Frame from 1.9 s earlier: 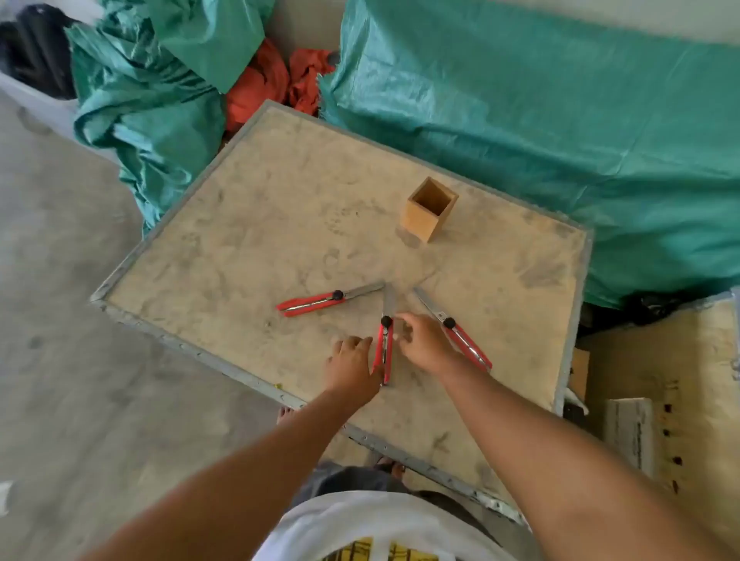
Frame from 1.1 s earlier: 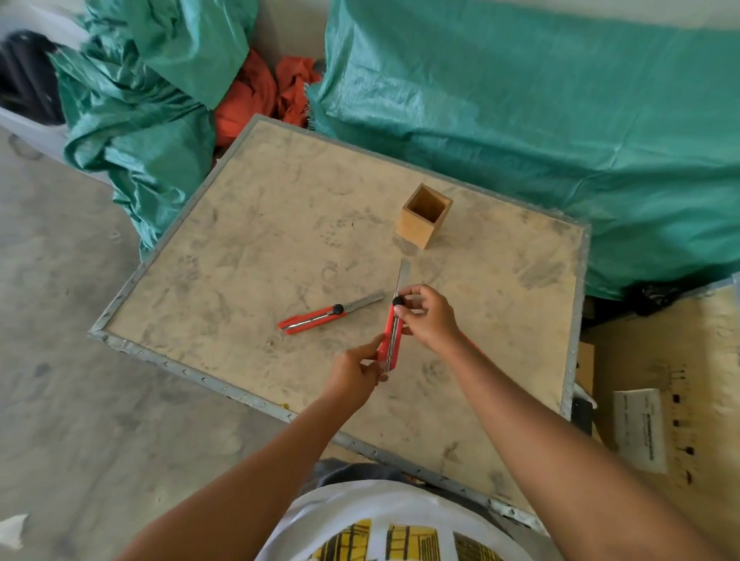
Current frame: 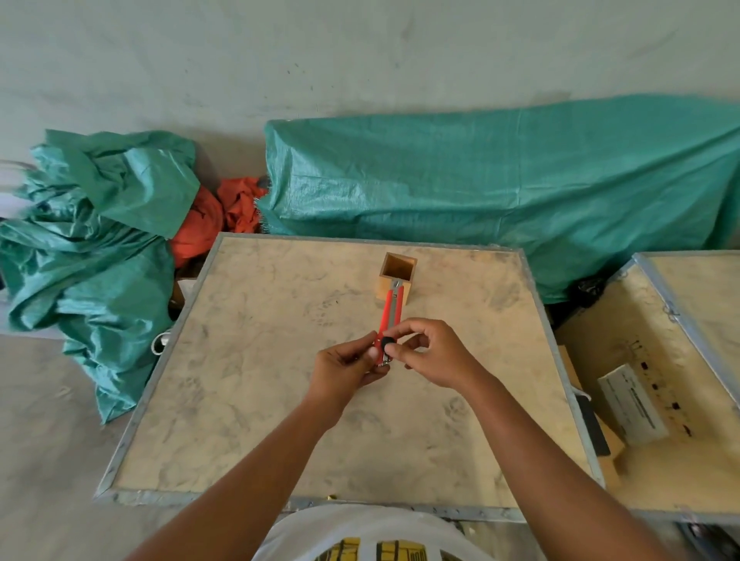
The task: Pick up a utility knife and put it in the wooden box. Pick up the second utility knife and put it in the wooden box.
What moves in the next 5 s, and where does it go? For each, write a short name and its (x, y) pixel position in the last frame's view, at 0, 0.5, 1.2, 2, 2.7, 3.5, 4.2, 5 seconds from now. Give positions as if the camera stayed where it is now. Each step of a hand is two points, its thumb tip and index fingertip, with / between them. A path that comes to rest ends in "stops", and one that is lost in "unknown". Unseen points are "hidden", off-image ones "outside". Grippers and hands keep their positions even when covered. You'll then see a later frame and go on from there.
red utility knife: (391, 322) (406, 308) (427, 242) (408, 263) stops
red utility knife: (336, 395) (336, 395) (336, 395) (336, 395) (336, 395) (359, 400) (431, 334) (431, 296)
left hand: (377, 355)/(380, 337) (390, 341)/(394, 326) (394, 270)/(388, 254) (396, 273)/(382, 263) (339, 370)/(331, 359) (338, 429)/(349, 408) (423, 373)/(419, 344) (433, 340)/(421, 315)
right hand: (387, 347)/(386, 336) (400, 332)/(407, 327) (430, 251)/(426, 236) (419, 263)/(414, 251) (366, 373)/(362, 362) (369, 389)/(372, 384) (443, 312)/(437, 302) (437, 320)/(427, 310)

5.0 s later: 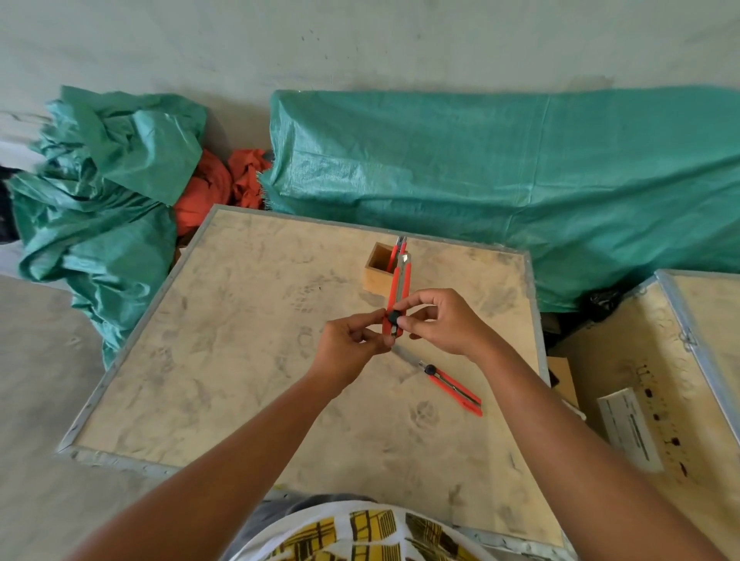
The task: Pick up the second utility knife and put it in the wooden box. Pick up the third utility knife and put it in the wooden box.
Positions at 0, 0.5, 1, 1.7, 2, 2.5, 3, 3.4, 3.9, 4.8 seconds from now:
red utility knife: (398, 295) (397, 284) (402, 280) (402, 256) (406, 227) (396, 242) (386, 251) stops
red utility knife: (447, 385) (447, 385) (447, 385) (447, 385) (447, 385) (447, 385) (447, 385) (447, 385) (443, 384) (431, 338)
left hand: (391, 344)/(385, 314) (392, 326)/(386, 298) (397, 323)/(389, 295) (387, 298)/(389, 270) (384, 267)/(371, 243) (382, 269)/(373, 251) (380, 265)/(365, 250) (408, 321)/(401, 307) (409, 355)/(414, 348) (405, 315)/(404, 298)
right hand: (399, 321)/(391, 310) (397, 308)/(391, 284) (401, 304)/(396, 287) (407, 263)/(403, 249) (407, 239)/(404, 226) (398, 253)/(393, 242) (408, 263)/(403, 254) (439, 325)/(434, 316) (433, 374)/(425, 363) (429, 316)/(427, 305)

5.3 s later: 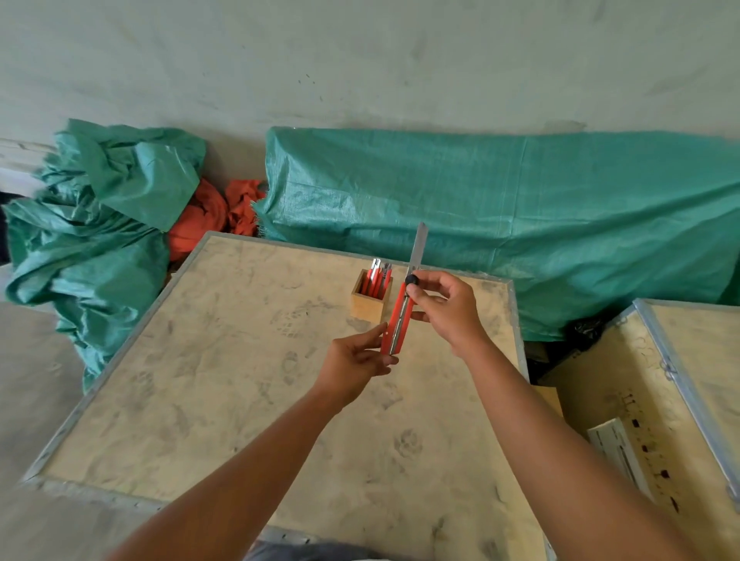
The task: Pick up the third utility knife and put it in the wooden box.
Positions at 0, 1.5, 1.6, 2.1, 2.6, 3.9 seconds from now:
red utility knife: (400, 316) (406, 285) (404, 285) (399, 285) (400, 289) (381, 274)
left hand: (391, 364)/(385, 327) (396, 334)/(395, 302) (395, 335)/(393, 302) (392, 335)/(390, 301) (388, 343)/(385, 306) (370, 296)/(356, 276)
right hand: (412, 291)/(414, 279) (398, 310)/(404, 300) (396, 309)/(404, 298) (394, 309)/(396, 291) (401, 295)/(400, 283) (384, 281)/(381, 271)

